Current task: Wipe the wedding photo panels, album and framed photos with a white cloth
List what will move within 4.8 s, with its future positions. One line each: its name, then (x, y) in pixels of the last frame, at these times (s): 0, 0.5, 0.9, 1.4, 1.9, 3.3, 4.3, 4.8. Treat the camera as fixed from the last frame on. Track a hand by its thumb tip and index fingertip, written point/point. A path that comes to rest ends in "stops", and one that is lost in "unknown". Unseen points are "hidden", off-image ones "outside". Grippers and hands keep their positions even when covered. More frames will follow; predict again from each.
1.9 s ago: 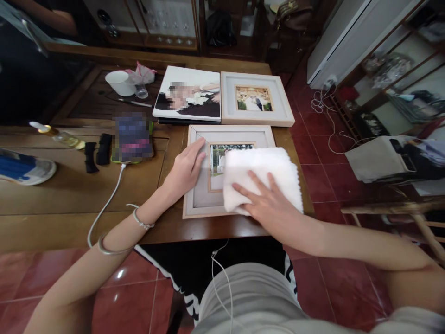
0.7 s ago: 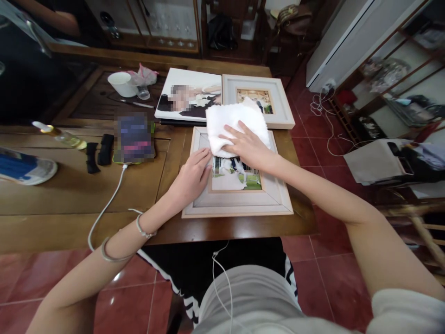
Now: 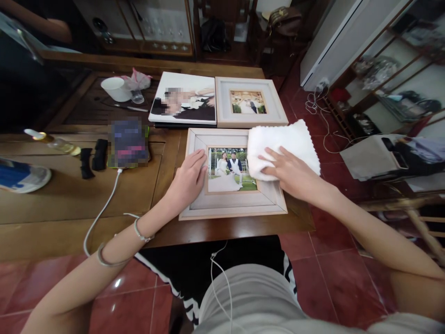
white cloth: (282, 152) (280, 169) (270, 132) (282, 196) (263, 128) (262, 182) (250, 184) (250, 131)
right hand: (284, 175)/(260, 172) (287, 193)/(257, 184) (264, 155)/(246, 145) (288, 220)/(258, 214) (261, 153)/(241, 143) (272, 210)/(240, 209) (258, 211)/(229, 211) (252, 157)/(226, 148)

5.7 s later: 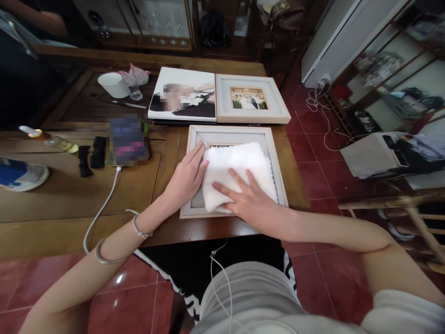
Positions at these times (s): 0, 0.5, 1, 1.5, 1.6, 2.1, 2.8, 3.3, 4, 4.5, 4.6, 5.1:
white cloth: (238, 176) (278, 151) (218, 125) (281, 140) (284, 153) (284, 183) (278, 185) (240, 189) (238, 115) (213, 131) (214, 141) (233, 183)
left hand: (208, 161)/(208, 144) (210, 168)/(212, 150) (209, 166)/(213, 153) (199, 169)/(211, 149) (197, 171)/(211, 149) (194, 171)/(207, 147) (195, 171)/(209, 147) (198, 159)/(207, 147) (207, 163)/(211, 149) (198, 160)/(189, 135) (198, 166)/(187, 134) (203, 160)/(200, 141)
right hand: (235, 205)/(218, 206) (304, 174)/(273, 162) (225, 145)/(204, 145) (287, 159)/(263, 158) (289, 176)/(265, 173) (299, 212)/(267, 210) (270, 211)/(258, 213) (223, 219)/(222, 217) (257, 140)/(227, 119) (214, 158)/(193, 153) (211, 167)/(192, 164) (224, 214)/(211, 212)

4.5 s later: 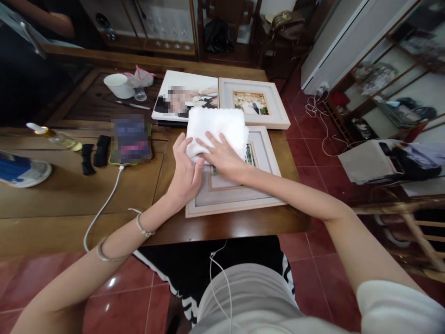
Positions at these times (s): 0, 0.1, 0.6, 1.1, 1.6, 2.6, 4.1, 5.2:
white cloth: (216, 134) (217, 143) (235, 185) (250, 113) (233, 131) (264, 141) (271, 176) (277, 176)
left hand: (202, 161)/(193, 137) (202, 166)/(192, 136) (206, 162)/(204, 142) (209, 165)/(211, 153) stops
right hand: (216, 160)/(196, 155) (213, 169)/(195, 165) (226, 215)/(213, 213) (269, 139)/(238, 124) (242, 150)/(220, 148) (268, 162)/(244, 156) (277, 201)/(249, 188) (282, 200)/(256, 188)

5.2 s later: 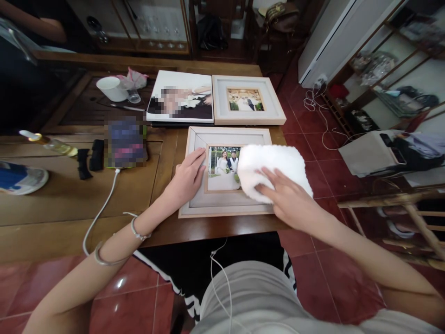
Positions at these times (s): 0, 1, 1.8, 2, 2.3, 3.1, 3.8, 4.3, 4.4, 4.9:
white cloth: (273, 173) (268, 156) (263, 197) (257, 153) (257, 130) (250, 136) (248, 195) (237, 135) (239, 153) (242, 160)
right hand: (279, 196)/(253, 185) (270, 182)/(247, 167) (276, 224)/(240, 224) (257, 178)/(233, 166) (253, 156)/(232, 147) (248, 161)/(225, 151) (263, 218)/(231, 222) (235, 163)/(214, 158) (238, 179)/(217, 177) (244, 184)/(217, 176)

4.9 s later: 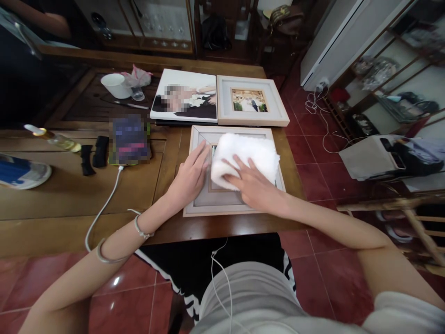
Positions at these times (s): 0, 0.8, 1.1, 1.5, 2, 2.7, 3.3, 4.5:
white cloth: (245, 161) (255, 188) (287, 180) (242, 100) (236, 131) (277, 128) (269, 139) (277, 164)
left hand: (208, 164)/(212, 146) (206, 163)/(212, 151) (213, 170)/(216, 154) (212, 169)/(216, 154) (210, 169)/(214, 152) (210, 169)/(213, 154) (199, 174)/(213, 154) (199, 174)/(213, 154)
right hand: (246, 185)/(219, 175) (249, 217)/(230, 211) (310, 203)/(279, 202) (250, 139)/(227, 133) (240, 150)/(217, 145) (281, 146)/(260, 137) (269, 158)/(249, 148) (279, 187)/(254, 178)

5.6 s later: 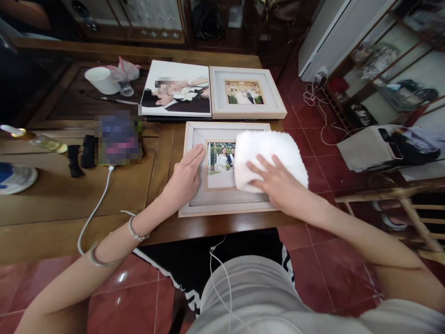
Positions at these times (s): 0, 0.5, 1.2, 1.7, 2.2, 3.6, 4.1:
white cloth: (270, 161) (265, 140) (262, 195) (243, 128) (255, 196) (224, 129) (227, 175)
left hand: (195, 172)/(208, 150) (196, 172)/(208, 151) (195, 172)/(208, 151) (196, 171)/(208, 150) (195, 171)/(208, 151) (201, 163)/(195, 132) (196, 160)/(199, 136)
right hand: (271, 187)/(248, 183) (269, 166)/(240, 156) (287, 212)/(248, 222) (249, 151)/(222, 146) (275, 217)/(238, 223) (221, 155)/(199, 148) (218, 203)/(198, 202)

